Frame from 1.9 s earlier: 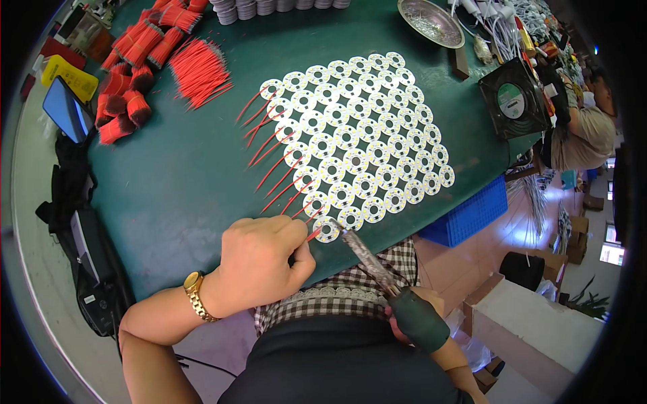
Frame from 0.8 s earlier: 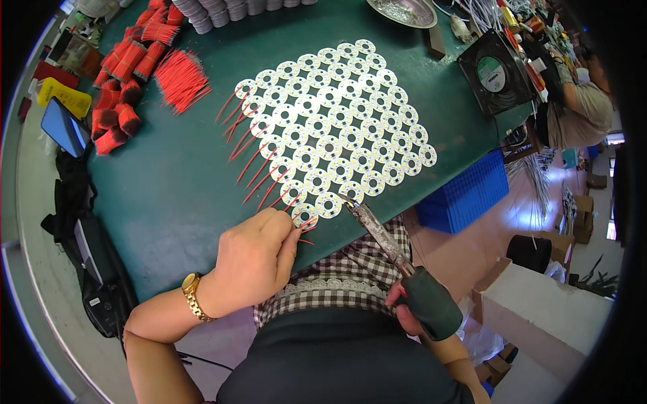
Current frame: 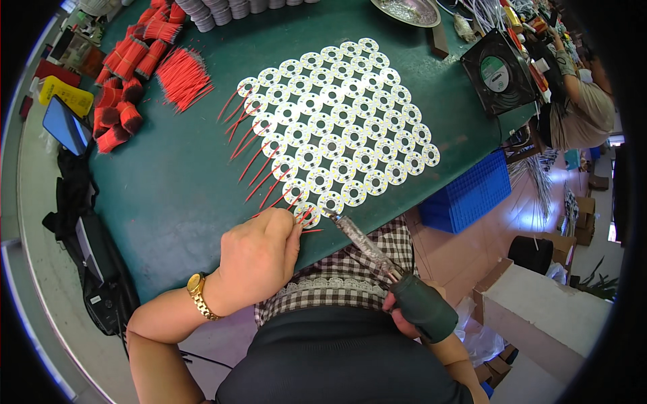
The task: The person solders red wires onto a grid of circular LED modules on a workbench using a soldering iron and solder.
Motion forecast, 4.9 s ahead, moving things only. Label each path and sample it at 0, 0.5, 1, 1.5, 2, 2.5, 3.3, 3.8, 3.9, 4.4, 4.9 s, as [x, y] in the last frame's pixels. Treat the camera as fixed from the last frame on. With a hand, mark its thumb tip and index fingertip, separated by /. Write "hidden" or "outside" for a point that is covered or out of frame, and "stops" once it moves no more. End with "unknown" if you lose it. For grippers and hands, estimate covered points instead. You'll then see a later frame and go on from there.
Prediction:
soldering iron with dark green handle: [400, 281] [388, 279] [394, 282] [399, 275] [403, 248] [389, 249] [364, 258] [364, 266] [363, 266] [362, 267] [370, 266]
grid panel of white circular LED modules: [337, 125] [337, 125] [337, 125] [327, 139] [328, 128] [331, 119] [325, 122] stops
short red wire: [305, 214] [303, 216] [304, 215] [296, 236] hidden hidden hidden hidden hidden hidden hidden
short red wire: [312, 231] [311, 229] [312, 229] [301, 212] [289, 193] [292, 230] [299, 236] stops
left hand: [295, 227]/[289, 229] [294, 227]/[288, 232] [296, 228]/[287, 232] [284, 251]/[274, 255] [280, 208]/[265, 208] [271, 237]/[269, 232] [281, 244]/[273, 242] stops
right hand: [384, 309]/[385, 294] [378, 313]/[381, 294] [388, 301]/[385, 296] [390, 298]/[387, 292] [387, 282]/[383, 274] [381, 282]/[379, 278] [363, 292]/[361, 281] [365, 297]/[361, 278] [365, 295]/[361, 276] [361, 292]/[361, 276] [367, 292]/[364, 281]

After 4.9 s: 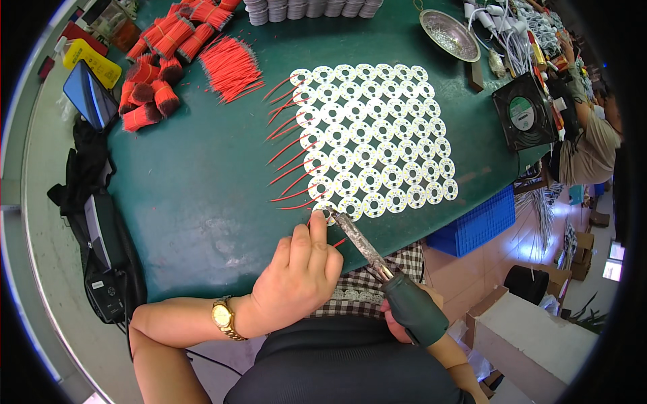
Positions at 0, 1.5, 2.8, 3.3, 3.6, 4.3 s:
soldering iron with dark green handle: [391, 279] [401, 269] [391, 278] [411, 280] [407, 285] [404, 282]
short red wire: [339, 243] [340, 224] [340, 211] [339, 211] [341, 212] [344, 208]
left hand: [315, 254]/[311, 249] [313, 236]/[315, 230] [322, 220]/[316, 218] [320, 217]/[316, 218] [322, 217]/[319, 222] [334, 224]/[325, 231]
right hand: [385, 303]/[384, 293] [384, 301]/[388, 289] [389, 307]/[392, 294] [402, 300]/[400, 293] [386, 313]/[394, 299] [389, 318]/[393, 299]

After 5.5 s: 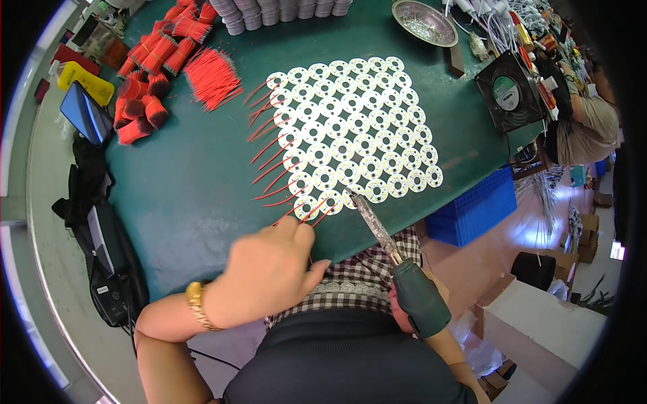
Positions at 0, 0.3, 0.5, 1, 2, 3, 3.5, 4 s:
soldering iron with dark green handle: [400, 265] [401, 258] [398, 259] [405, 246] [395, 256] [413, 245] [415, 240] [424, 236]
short red wire: hidden [331, 250] [330, 256] [317, 182] [321, 189] [310, 203] stops
left hand: [320, 262]/[297, 251] [310, 263]/[308, 258] [309, 262]/[307, 260] [299, 188]/[304, 181] [313, 191]/[310, 193] [231, 97]/[226, 92] [215, 82]/[208, 80] [208, 78]/[201, 81]
right hand: [385, 296]/[389, 283] [385, 298]/[394, 276] [387, 292]/[395, 274] [390, 288]/[393, 269] [381, 304]/[386, 281] [401, 279]/[397, 266] [400, 277]/[397, 264] [413, 283]/[411, 249]

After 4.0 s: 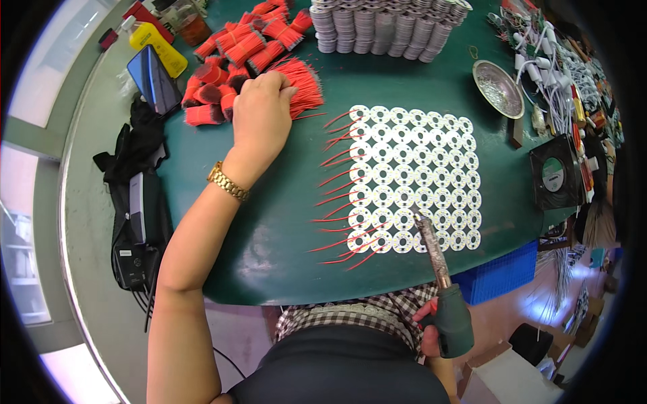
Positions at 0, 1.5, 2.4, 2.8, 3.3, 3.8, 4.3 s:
soldering iron with dark green handle: [446, 288] [417, 290] [443, 280] [430, 270] [423, 270] [439, 273] [442, 274]
small bunch of red wires: [288, 89] [370, 213] [349, 197] [361, 201] [360, 206] stops
left hand: [292, 88]/[284, 88] [365, 217]/[362, 218] [361, 195]/[354, 191] [372, 198]/[366, 197] [369, 204]/[363, 202] stops
right hand: [425, 327]/[431, 296] [401, 330]/[407, 312] [429, 321]/[426, 294] [419, 318]/[423, 289] [411, 317]/[416, 297] [417, 316]/[420, 298] [424, 313]/[424, 300]

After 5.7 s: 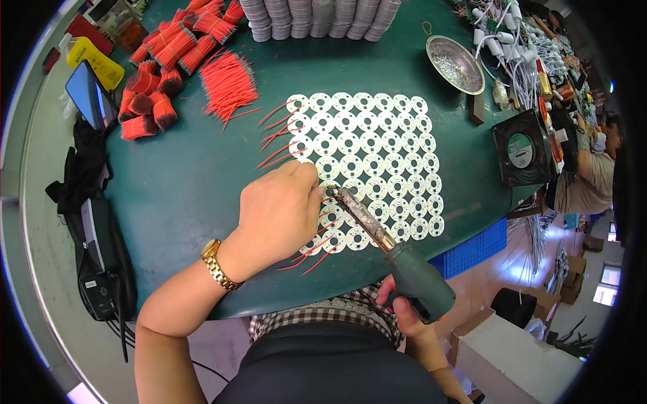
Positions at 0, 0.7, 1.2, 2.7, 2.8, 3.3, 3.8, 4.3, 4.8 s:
soldering iron with dark green handle: [393, 249] [389, 252] [402, 255] [392, 263] [393, 264] [426, 268] [432, 237] [403, 236] [400, 234]
small bunch of red wires: [322, 199] [324, 199] hidden [325, 181] [326, 181] hidden hidden hidden hidden
small bunch of red wires: hidden hidden hidden hidden hidden hidden hidden [215, 85] [300, 175]
left hand: [317, 189]/[307, 191] [317, 190]/[305, 192] [317, 190]/[305, 192] [324, 184]/[312, 185] [326, 184]/[313, 186] [324, 184]/[312, 183] [235, 108]/[233, 101] [217, 89]/[218, 84] [303, 169]/[302, 169]
right hand: [392, 303]/[386, 281] [384, 305]/[383, 282] [391, 308]/[388, 279] [384, 298]/[382, 286] [388, 300]/[385, 291] [397, 297]/[398, 288] [403, 282]/[406, 264] [390, 277]/[393, 265] [388, 280]/[392, 253]

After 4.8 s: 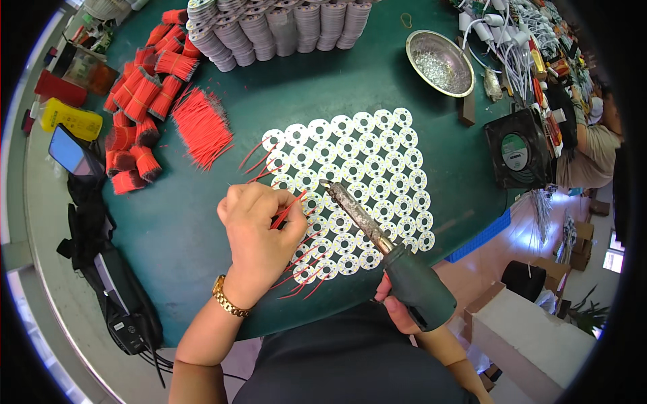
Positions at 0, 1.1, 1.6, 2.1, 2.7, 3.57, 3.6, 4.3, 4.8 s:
soldering iron with dark green handle: [390, 252] [382, 268] [382, 270] [403, 270] [410, 243] [391, 240] [391, 240] [386, 240] [398, 229]
small bunch of red wires: [287, 210] [295, 215] [297, 213] [301, 211] [259, 180] [309, 178] [309, 178] [309, 178] [305, 174]
left hand: [289, 203]/[288, 205] [298, 214]/[293, 215] [299, 212]/[293, 216] [295, 210]/[293, 215] [258, 191]/[248, 191] [307, 187]/[300, 188] [307, 187]/[300, 189] [308, 186]/[300, 189] [303, 184]/[296, 189]
right hand: [381, 297]/[384, 271] [373, 306]/[374, 301] [375, 306]/[374, 299] [383, 303]/[376, 289] [389, 295]/[390, 275] [386, 293]/[386, 274] [387, 294]/[387, 272] [382, 293]/[381, 284] [389, 289]/[389, 253]

